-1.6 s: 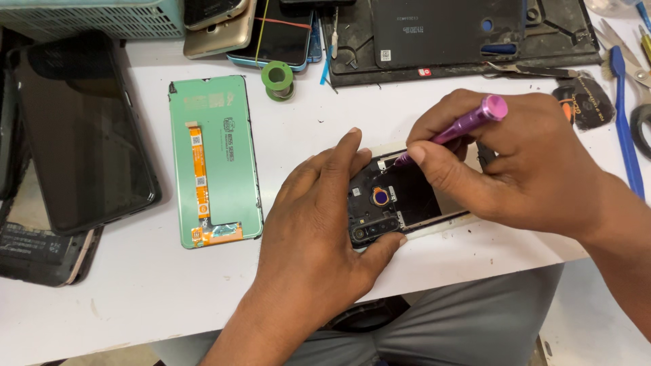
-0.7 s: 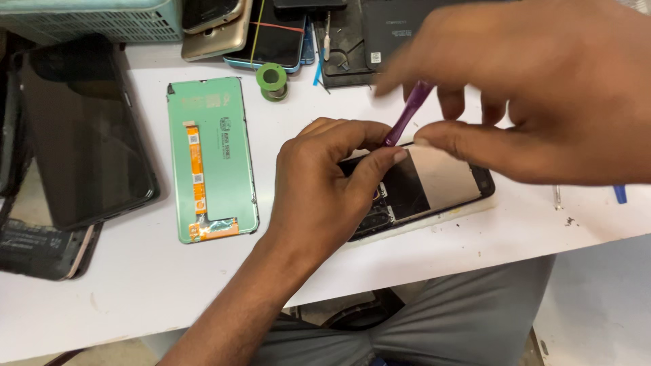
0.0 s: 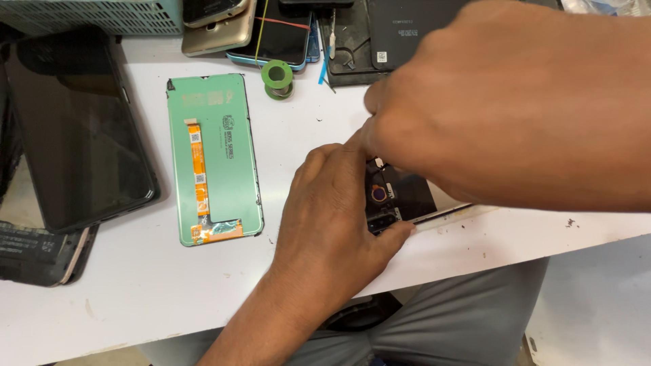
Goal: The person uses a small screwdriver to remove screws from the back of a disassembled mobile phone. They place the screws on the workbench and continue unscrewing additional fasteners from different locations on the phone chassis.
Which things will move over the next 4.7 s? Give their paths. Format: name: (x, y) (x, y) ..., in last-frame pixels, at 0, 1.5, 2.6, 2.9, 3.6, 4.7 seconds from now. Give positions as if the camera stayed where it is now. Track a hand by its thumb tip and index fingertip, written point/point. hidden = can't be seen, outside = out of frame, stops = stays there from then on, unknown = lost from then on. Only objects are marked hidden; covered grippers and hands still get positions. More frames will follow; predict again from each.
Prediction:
purple precision screwdriver: hidden hidden (459, 50) (411, 66) (486, 101) (562, 11)
opened black phone chassis: (412, 195) (408, 198) (422, 185) (415, 189) (412, 205) (400, 231)
left hand: (404, 231)/(373, 134) (409, 229)/(367, 149) (408, 240)/(385, 175) (403, 237)/(377, 167) (381, 265)/(354, 170) (372, 291)/(333, 192)
right hand: (462, 155)/(443, 142) (437, 157)/(427, 137) (461, 73)/(460, 47) (406, 81)/(399, 66) (468, 114)/(464, 95) (525, 27)/(532, 6)

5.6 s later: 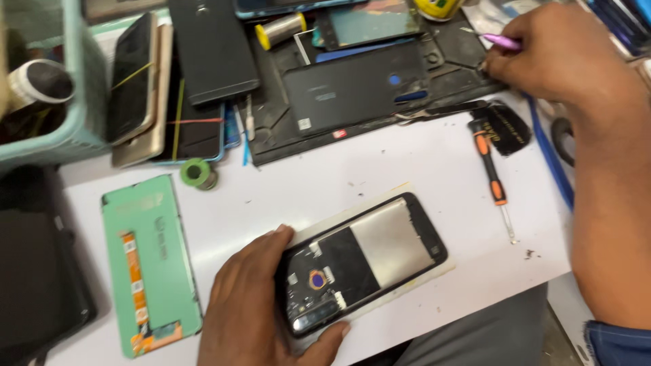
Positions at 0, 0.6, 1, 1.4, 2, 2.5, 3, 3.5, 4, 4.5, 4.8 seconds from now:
purple precision screwdriver: (506, 42) (457, 88) (415, 129) (337, 194) (350, 197) (351, 211) (348, 195) (351, 193) (446, 112) (551, 32) (520, 40)
opened black phone chassis: (358, 262) (364, 244) (367, 244) (381, 251) (380, 251) (378, 258) (379, 254) (373, 253) (379, 246) (370, 252) (363, 255)
left hand: (334, 328)/(279, 234) (344, 310)/(279, 210) (332, 317)/(253, 237) (353, 320)/(330, 302) (351, 320)/(334, 302) (347, 319)/(331, 307) (348, 316)/(334, 304) (349, 325)/(334, 303) (357, 320)/(329, 286) (340, 322)/(281, 263) (328, 322)/(271, 265)
right hand: (489, 66)/(503, 50) (502, 20)/(500, 43) (403, 155)/(398, 147) (328, 235)/(333, 225) (340, 235)/(332, 225) (349, 230)/(334, 223) (343, 230)/(340, 219) (347, 231)/(345, 218) (432, 139)/(425, 122) (533, 58)/(536, 44) (514, 62)/(515, 38)

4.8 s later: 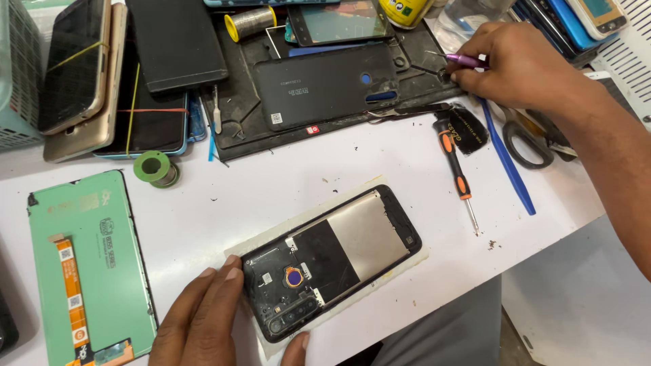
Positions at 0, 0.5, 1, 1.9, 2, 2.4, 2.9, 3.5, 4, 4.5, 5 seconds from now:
purple precision screwdriver: (465, 60) (459, 57) (455, 55) (356, 205) (348, 227) (334, 256) (344, 259) (330, 230) (309, 188) (292, 151) (313, 187)
opened black phone chassis: (329, 260) (330, 259) (332, 252) (333, 250) (327, 255) (301, 257) (298, 259) (294, 241) (257, 198) (265, 192) (308, 234)
left hand: (294, 332)/(232, 274) (293, 335)/(233, 277) (293, 331)/(231, 262) (311, 315)/(242, 250) (312, 312)/(240, 245) (319, 308)/(238, 230) (321, 308)/(242, 226) (288, 267)/(248, 219) (248, 214)/(227, 185) (236, 204)/(221, 172) (290, 284)/(208, 209)
right hand: (461, 79)/(460, 59) (450, 77)/(455, 62) (460, 71)/(468, 74) (356, 224)/(353, 210) (352, 244)/(338, 237) (344, 263)/(336, 253) (361, 259)/(336, 246) (335, 232)/(311, 219) (268, 187)/(268, 176) (269, 166)/(276, 161) (308, 210)/(316, 218)

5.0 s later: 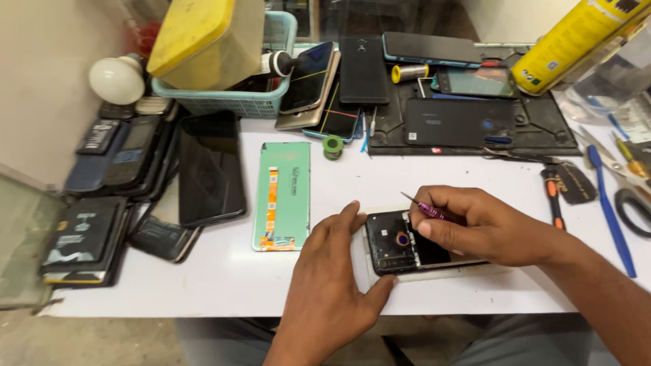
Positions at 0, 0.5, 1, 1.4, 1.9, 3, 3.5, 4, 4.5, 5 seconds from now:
purple precision screwdriver: (430, 210) (431, 235) (416, 240) (430, 239) (479, 176) (440, 225) (423, 231) hidden hidden hidden
opened black phone chassis: (419, 244) (405, 245) (402, 249) (405, 249) (442, 243) (414, 252) (410, 251) (397, 248) (404, 249) (409, 253)
left hand: (391, 281)/(352, 201) (397, 287)/(358, 206) (404, 288)/(364, 204) (404, 289)/(365, 204) (403, 288)/(365, 211) (399, 289)/(363, 211) (402, 259)/(399, 232) (402, 272)/(380, 213) (415, 284)/(372, 191) (423, 289)/(377, 195)
right hand: (422, 226)/(424, 237) (422, 257)/(419, 248) (421, 258)/(412, 244) (429, 259)/(419, 247) (498, 206)/(487, 186) (426, 249)/(413, 239) (381, 255)/(413, 249) (409, 247)/(434, 225) (450, 241)/(443, 231) (476, 254)/(476, 244)

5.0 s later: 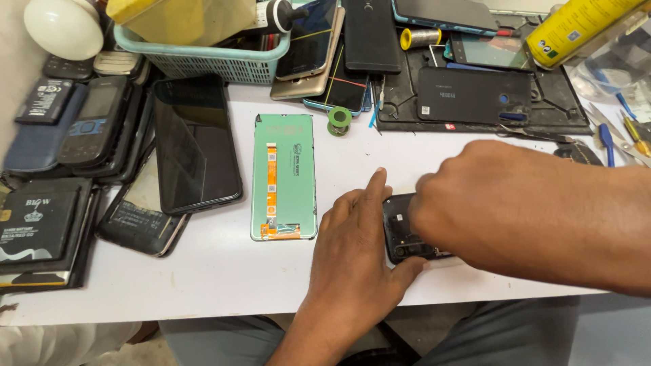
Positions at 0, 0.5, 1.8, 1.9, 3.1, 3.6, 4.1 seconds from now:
purple precision screwdriver: hidden hidden (418, 170) (413, 179) (405, 185) hidden hidden
opened black phone chassis: (409, 234) (398, 231) (447, 220) (447, 222) (448, 225) (444, 230) (446, 232)
left hand: (422, 270)/(376, 173) (419, 272)/(373, 172) (407, 258)/(362, 162) (406, 259)/(361, 162) (407, 260)/(360, 163) (404, 262)/(356, 166) (405, 263)/(360, 172)
right hand: (480, 234)/(479, 224) (492, 240)/(497, 235) (429, 183)/(418, 163) (426, 189)/(417, 172) (423, 188)/(419, 174) (407, 197)/(398, 173) (409, 196)/(404, 185)

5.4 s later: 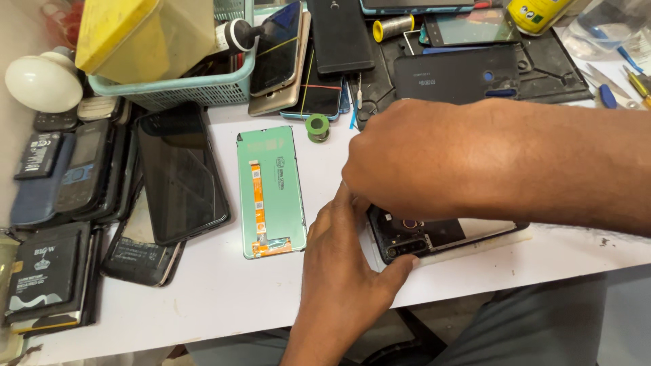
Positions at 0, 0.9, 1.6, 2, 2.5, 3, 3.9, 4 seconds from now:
purple precision screwdriver: hidden hidden (611, 90) (596, 81) (552, 82) (558, 75) (524, 178) (491, 197)
opened black phone chassis: (442, 229) (437, 223) (396, 220) (386, 227) (399, 227) (408, 225) (431, 214) (430, 215)
left hand: (408, 262)/(348, 174) (406, 260)/(351, 173) (362, 278)/(330, 182) (354, 277)/(312, 191) (367, 283)/(322, 190) (376, 283)/(329, 186) (390, 265)/(352, 175) (393, 265)/(353, 175)
right hand: (410, 198)/(391, 197) (404, 191)/(399, 177) (585, 116)/(604, 89) (580, 97)/(584, 85) (563, 96)/(562, 89) (568, 90)/(568, 78) (495, 194)/(496, 186) (460, 222)/(458, 214)

